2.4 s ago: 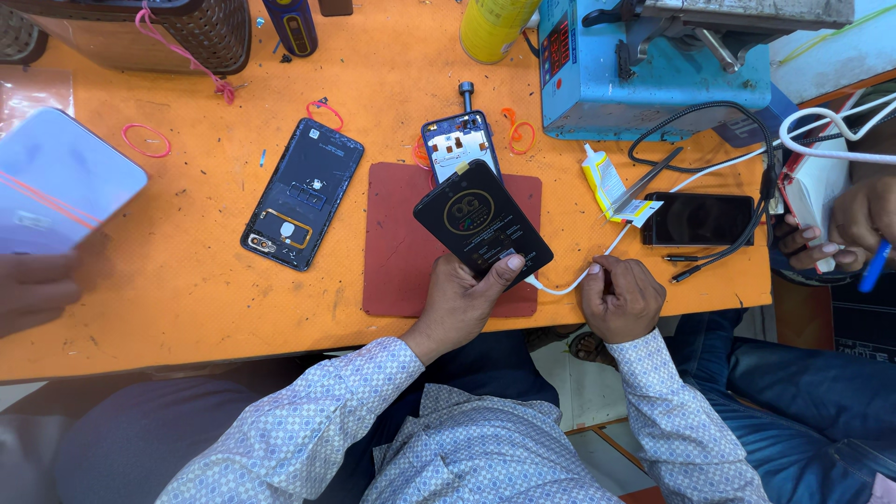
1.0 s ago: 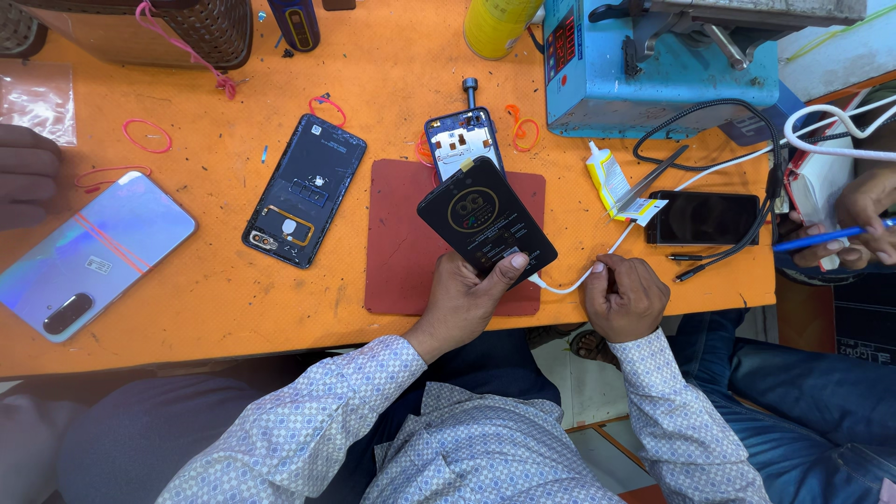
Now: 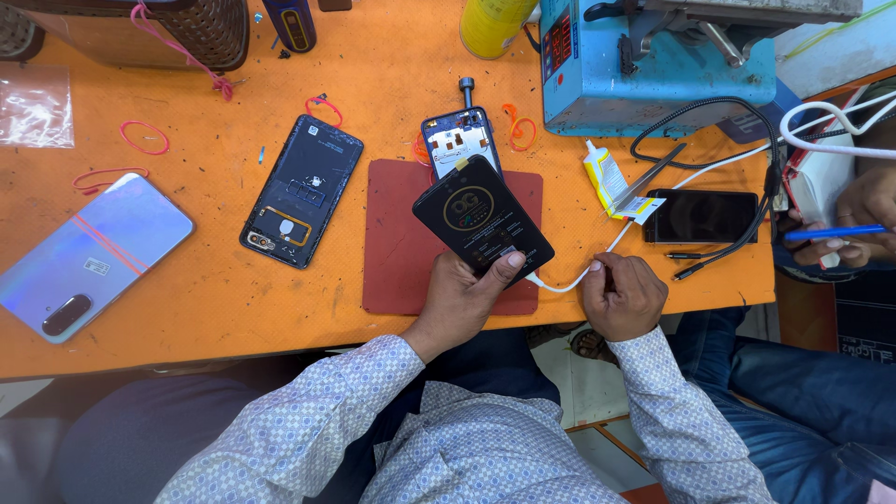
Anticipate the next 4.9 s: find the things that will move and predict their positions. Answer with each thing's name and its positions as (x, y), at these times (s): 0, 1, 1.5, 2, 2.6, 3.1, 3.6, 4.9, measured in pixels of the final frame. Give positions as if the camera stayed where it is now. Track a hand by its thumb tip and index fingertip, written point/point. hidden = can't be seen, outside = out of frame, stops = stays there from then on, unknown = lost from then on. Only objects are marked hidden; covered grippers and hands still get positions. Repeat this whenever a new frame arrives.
black phone with gold logo on screen: (483, 223) (479, 218) (464, 202) (456, 200) (426, 239) (436, 249) (444, 259) (450, 258)
left hand: (520, 258)/(525, 259) (515, 253)/(520, 252) (505, 234)/(511, 221) (443, 232)/(410, 170) (406, 265)/(414, 230) (418, 259)/(414, 238) (414, 252)/(408, 244) (418, 251)/(411, 246)
right hand: (599, 262)/(601, 257) (587, 252)/(587, 248) (492, 220)/(500, 205) (487, 228)/(510, 217) (464, 268)/(481, 260) (463, 269)/(482, 255) (445, 238)/(438, 241) (441, 232)/(434, 238)

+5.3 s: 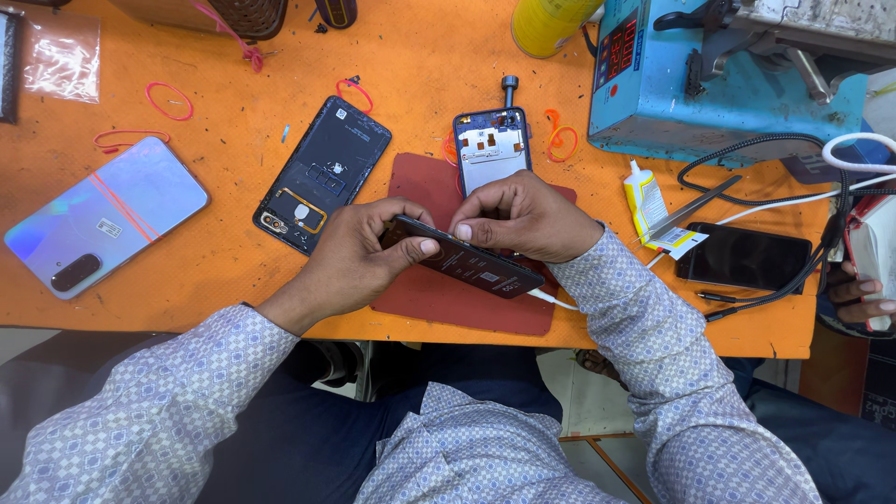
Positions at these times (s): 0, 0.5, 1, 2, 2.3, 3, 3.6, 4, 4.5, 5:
blue phone frame with silver plate: (494, 157) (494, 157) (494, 157) (494, 157) (494, 157) (494, 157) (494, 157) (507, 182) (509, 150) (513, 124)
right hand: (461, 231)/(454, 237) (464, 232)/(455, 237) (465, 235)/(457, 238) (466, 235)/(456, 238) (465, 234)/(456, 238) (466, 236)/(458, 239) (505, 170)/(502, 178) (529, 153)/(543, 148) (541, 123)/(553, 100) (544, 125)/(549, 94)

